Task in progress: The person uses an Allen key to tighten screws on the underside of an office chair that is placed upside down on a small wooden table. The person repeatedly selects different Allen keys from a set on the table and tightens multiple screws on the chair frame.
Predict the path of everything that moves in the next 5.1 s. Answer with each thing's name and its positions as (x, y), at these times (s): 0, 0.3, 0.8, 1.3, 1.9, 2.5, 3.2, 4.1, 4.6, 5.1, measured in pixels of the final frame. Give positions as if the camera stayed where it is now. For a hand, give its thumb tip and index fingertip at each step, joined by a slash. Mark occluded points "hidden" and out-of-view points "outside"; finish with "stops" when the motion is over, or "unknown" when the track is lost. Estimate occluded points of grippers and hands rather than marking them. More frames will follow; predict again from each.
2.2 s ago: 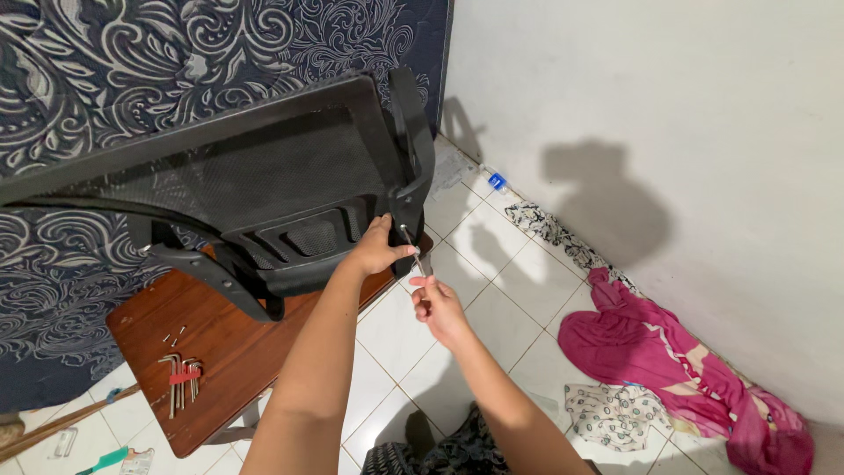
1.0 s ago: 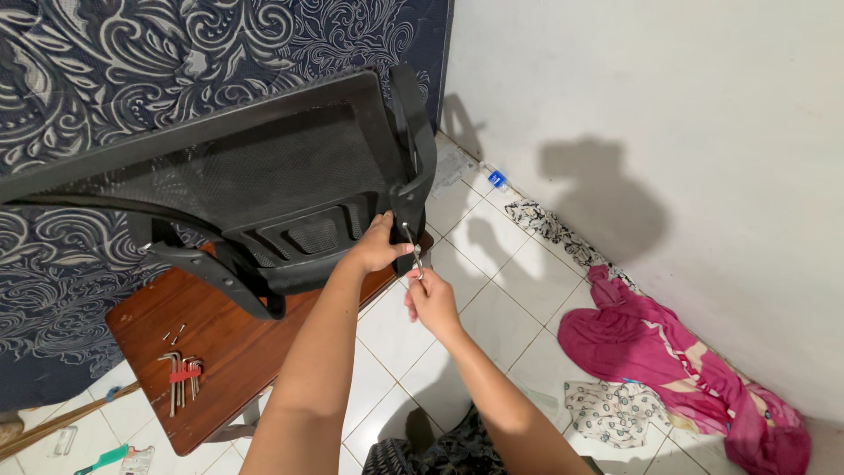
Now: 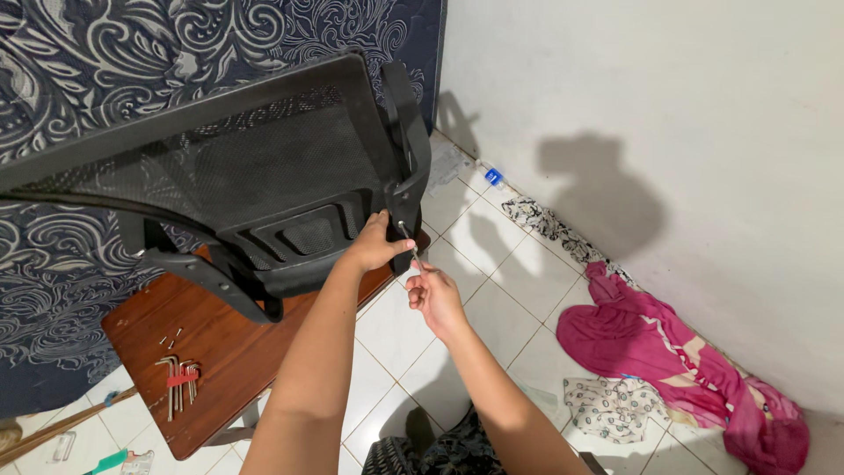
black mesh chair backrest: (245, 173) (246, 172) (244, 169) (242, 168) (243, 168) (245, 170) (242, 161) (241, 160) (258, 160) (301, 147)

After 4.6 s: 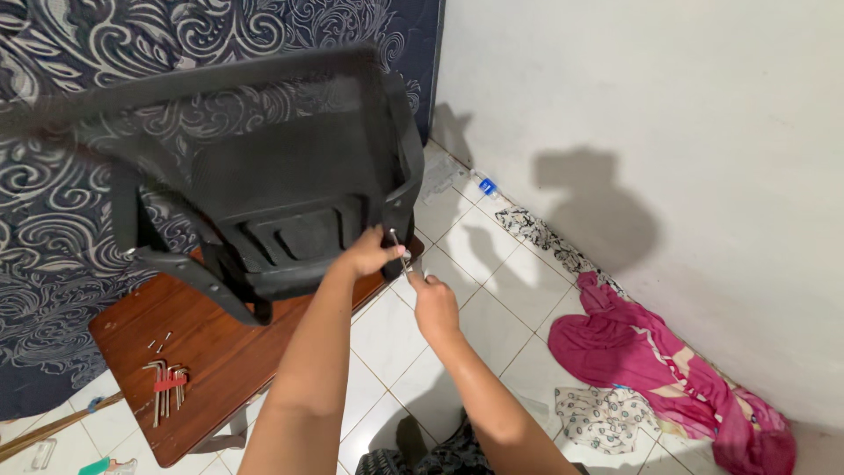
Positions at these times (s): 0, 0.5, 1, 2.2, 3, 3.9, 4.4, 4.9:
silver Allen key: (405, 261) (405, 268) (401, 266) (427, 268) (377, 264) (114, 412) (129, 358) (193, 320)
black mesh chair backrest: (257, 165) (300, 153) (304, 156) (311, 162) stops
small silver screw: (392, 232) (395, 237) (389, 237) (389, 240) (332, 276) outside (99, 407) (178, 343)
left hand: (406, 252)/(387, 231) (407, 258)/(387, 226) (394, 241)/(376, 222) (394, 240)/(381, 229) (326, 274)/(332, 273) outside (100, 410)/(97, 409) (173, 345)/(172, 344)
right hand: (425, 292)/(412, 275) (418, 292)/(413, 288) (407, 282)/(402, 288) (436, 291)/(432, 297) (403, 282)/(400, 290) (153, 411)/(158, 425) (152, 364)/(155, 372) (202, 329)/(207, 335)

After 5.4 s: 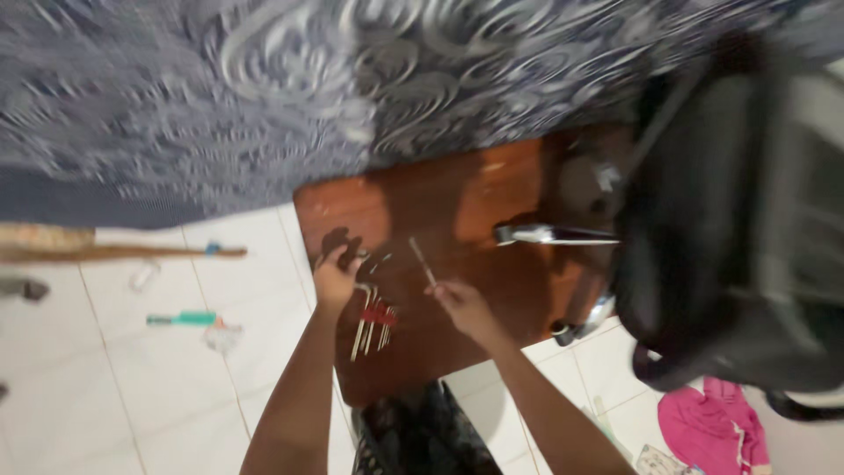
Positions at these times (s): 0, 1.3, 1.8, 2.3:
silver Allen key: (423, 263) outside outside outside
left hand: (358, 261)/(343, 246) (826, 401)/(781, 373) (839, 282)/(738, 272) (799, 290)/(748, 259)
right hand: (436, 291)/(429, 292) outside outside outside

